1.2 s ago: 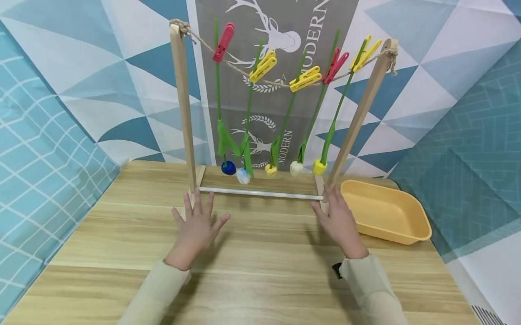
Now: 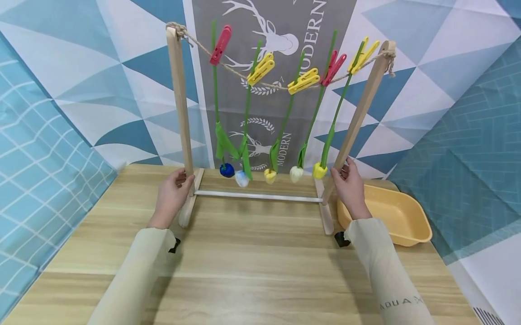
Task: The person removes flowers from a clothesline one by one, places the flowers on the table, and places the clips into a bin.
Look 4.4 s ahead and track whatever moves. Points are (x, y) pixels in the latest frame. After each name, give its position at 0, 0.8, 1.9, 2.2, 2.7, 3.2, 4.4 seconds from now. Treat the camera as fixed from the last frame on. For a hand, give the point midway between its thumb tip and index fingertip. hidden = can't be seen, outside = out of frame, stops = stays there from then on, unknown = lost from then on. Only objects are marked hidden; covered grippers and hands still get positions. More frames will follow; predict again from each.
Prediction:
right hand: (336, 161) (333, 162) (335, 164) (336, 164) (336, 164) (343, 163) (323, 162)

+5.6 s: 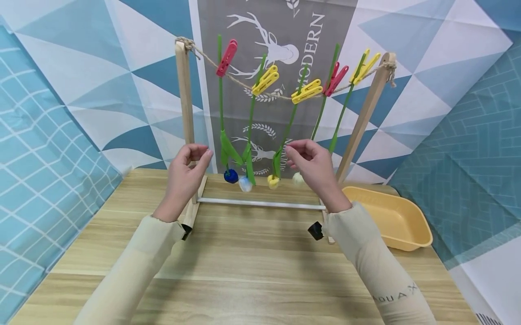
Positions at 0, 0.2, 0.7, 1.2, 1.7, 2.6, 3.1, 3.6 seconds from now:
left hand: (203, 150) (205, 143) (206, 125) (213, 106) (217, 100) stops
right hand: (282, 148) (274, 141) (249, 112) (237, 74) (230, 54) (226, 40) stops

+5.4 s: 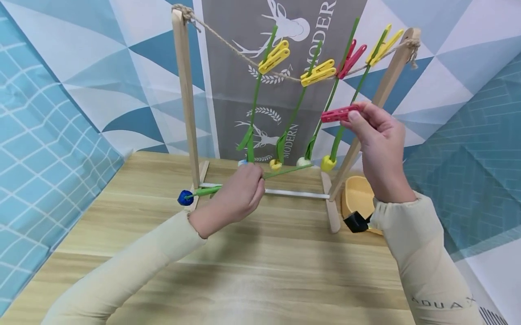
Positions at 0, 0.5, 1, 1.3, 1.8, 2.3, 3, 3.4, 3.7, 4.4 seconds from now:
dark blue tulip: (238, 183) (233, 204) (233, 211) (235, 211) (243, 212) (249, 210) (250, 211) (248, 216) stops
red clothespin: (339, 114) (356, 148) (371, 166) (372, 177) (371, 190) (363, 195) (356, 198) stops
left hand: (257, 182) (261, 205) (260, 214) (262, 217) (269, 219) (273, 219) (274, 218) (271, 216) stops
right hand: (346, 106) (366, 143) (379, 162) (380, 171) (373, 187) (364, 194) (357, 204) stops

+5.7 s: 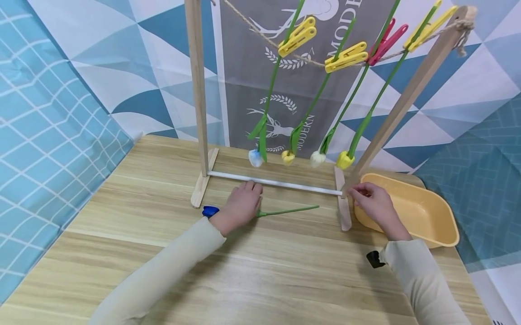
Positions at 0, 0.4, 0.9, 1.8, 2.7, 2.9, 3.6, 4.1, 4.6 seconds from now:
left hand: (255, 197) (246, 193) (234, 183) (227, 169) (230, 150) (233, 145) (239, 124) (243, 114) (247, 102)
right hand: (348, 191) (329, 192) (321, 185) (310, 170) (305, 148) (303, 141) (299, 111) (299, 94) (300, 67)

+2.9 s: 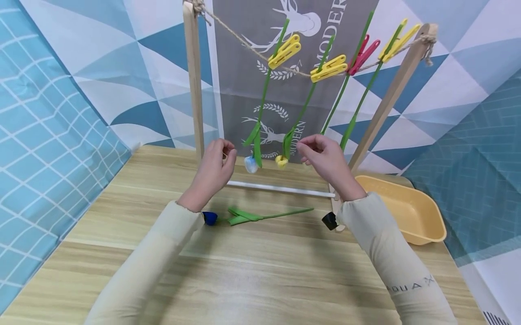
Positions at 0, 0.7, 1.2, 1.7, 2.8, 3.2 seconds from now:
left hand: (229, 150) (235, 130) (238, 121) (241, 109) (255, 87) (260, 84)
right hand: (294, 144) (289, 117) (288, 102) (287, 78) (289, 36) (287, 34)

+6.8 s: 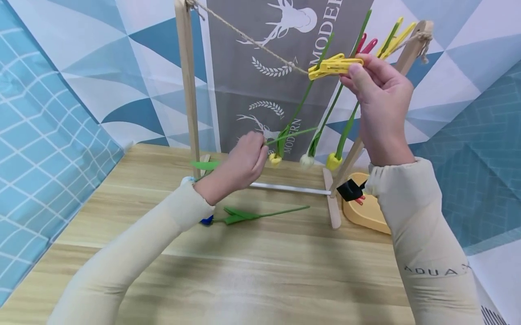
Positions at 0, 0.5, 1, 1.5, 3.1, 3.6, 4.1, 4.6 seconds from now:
pale blue tulip: (241, 153) (237, 192) (238, 217) (241, 228) (240, 229) (242, 226) stops
yellow clothespin: (340, 66) (364, 106) (385, 147) (384, 178) (360, 201) (357, 201) (355, 202) (355, 206)
left hand: (259, 151) (265, 192) (268, 219) (269, 235) (267, 233) (268, 228) stops
right hand: (350, 56) (376, 100) (395, 146) (392, 176) (362, 195) unknown

